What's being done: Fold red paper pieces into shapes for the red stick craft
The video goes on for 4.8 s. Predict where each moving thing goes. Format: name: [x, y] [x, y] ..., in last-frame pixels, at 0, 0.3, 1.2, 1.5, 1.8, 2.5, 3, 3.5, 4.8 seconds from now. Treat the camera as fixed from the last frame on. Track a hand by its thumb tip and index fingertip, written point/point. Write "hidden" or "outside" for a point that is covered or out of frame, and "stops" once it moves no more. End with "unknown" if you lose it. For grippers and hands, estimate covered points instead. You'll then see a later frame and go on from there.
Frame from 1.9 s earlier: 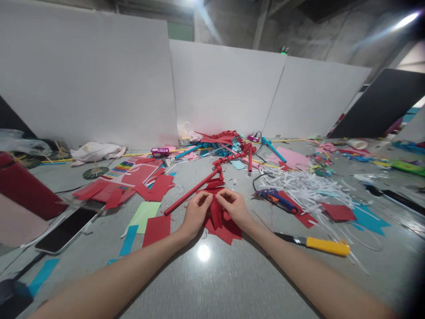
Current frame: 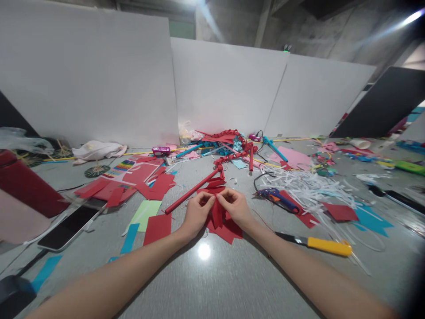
folded red paper piece: [216, 213] [216, 213] [215, 213] [215, 213] [215, 213] [215, 213] [215, 195] [206, 197] [215, 200]
left hand: [216, 197]/[216, 200] [216, 197]/[216, 200] [215, 197]/[216, 200] [215, 196]/[216, 200] [215, 196]/[216, 200] [216, 197]/[217, 201] [210, 192]/[208, 194] [201, 188]/[202, 193] [215, 196]/[215, 194]
right hand: [218, 195]/[219, 200] [217, 195]/[219, 201] [220, 192]/[221, 201] [219, 193]/[219, 199] [217, 195]/[218, 200] [217, 195]/[217, 198] [226, 186]/[224, 192] [211, 202]/[215, 209] [221, 192]/[220, 198]

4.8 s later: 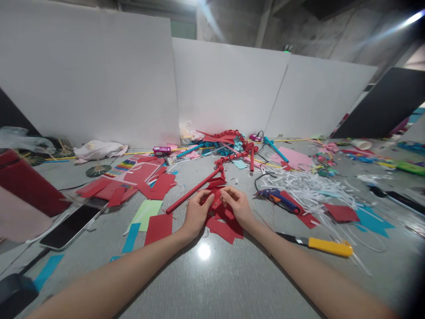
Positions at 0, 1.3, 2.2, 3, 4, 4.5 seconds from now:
folded red paper piece: [216, 200] [216, 202] [216, 202] [217, 203] [214, 208] [213, 208]

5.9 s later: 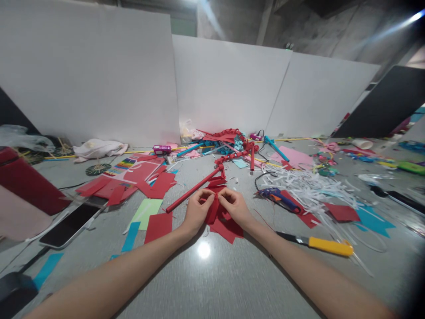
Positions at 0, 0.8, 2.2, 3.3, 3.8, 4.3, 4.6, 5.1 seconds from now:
folded red paper piece: [213, 208] [213, 208] [215, 209] [216, 203] [217, 202] [218, 201] [218, 199] [219, 191]
right hand: [218, 196]/[219, 202] [218, 196]/[219, 201] [218, 193]/[221, 201] [220, 194]/[222, 201] [219, 196]/[220, 197] [220, 194]/[221, 197] [220, 195]/[221, 198] [225, 189]/[226, 194]

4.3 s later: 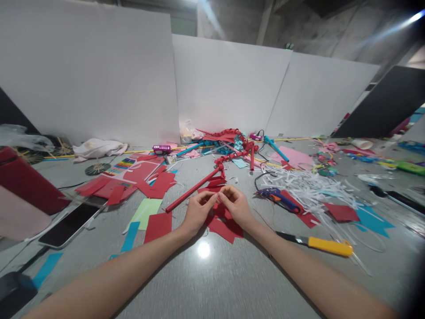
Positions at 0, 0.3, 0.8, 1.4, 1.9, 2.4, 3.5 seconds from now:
folded red paper piece: [217, 201] [217, 199] [218, 191] stops
left hand: [218, 195]/[220, 198] [217, 196]/[219, 200] [218, 195]/[216, 196] [215, 193]/[208, 193] [214, 193]/[212, 196] [216, 194]/[215, 194] [213, 191]/[213, 197]
right hand: [219, 194]/[220, 197] [219, 195]/[220, 198] [225, 189]/[226, 194] [231, 185]/[230, 194] [231, 186]/[230, 194] [228, 187]/[229, 195] [226, 186]/[223, 197]

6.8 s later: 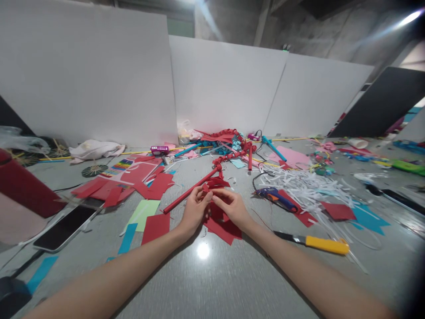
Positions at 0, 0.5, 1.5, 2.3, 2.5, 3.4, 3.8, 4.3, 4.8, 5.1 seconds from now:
right hand: [214, 197]/[210, 193] [217, 196]/[212, 193] [218, 195]/[214, 196] [218, 196]/[213, 196] [217, 193]/[215, 197] [221, 189]/[220, 194] [219, 190]/[224, 200] [214, 198]/[215, 199] [209, 207]/[209, 200] [213, 201]/[213, 202]

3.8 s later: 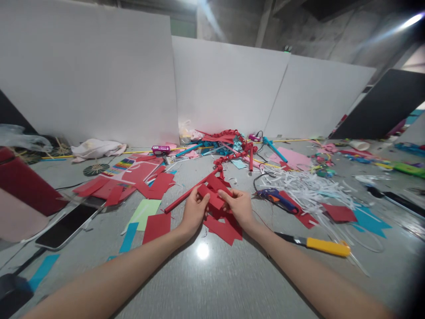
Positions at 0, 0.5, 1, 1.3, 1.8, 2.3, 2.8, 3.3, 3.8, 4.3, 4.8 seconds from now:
folded red paper piece: [213, 194] [215, 195] [212, 197] [211, 197] [208, 199] [208, 191] [215, 198] [213, 203] [217, 206] [218, 209] [215, 206]
left hand: [212, 194]/[207, 187] [213, 196]/[216, 194] [209, 197]/[216, 199] [206, 195]/[213, 194] [197, 190]/[199, 186] [207, 192]/[195, 176] [209, 192]/[207, 189] [208, 202]/[205, 197] [213, 208]/[211, 205] [213, 207]/[212, 205] [207, 205]/[208, 201]
right hand: [220, 190]/[225, 201] [215, 198]/[216, 199] [210, 207]/[210, 200] [214, 201]/[214, 202] [218, 201]/[221, 203] [211, 201]/[213, 201] [224, 190]/[223, 195] [220, 200]/[221, 202] [220, 215]/[220, 199] [219, 217]/[218, 204] [218, 217]/[219, 200]

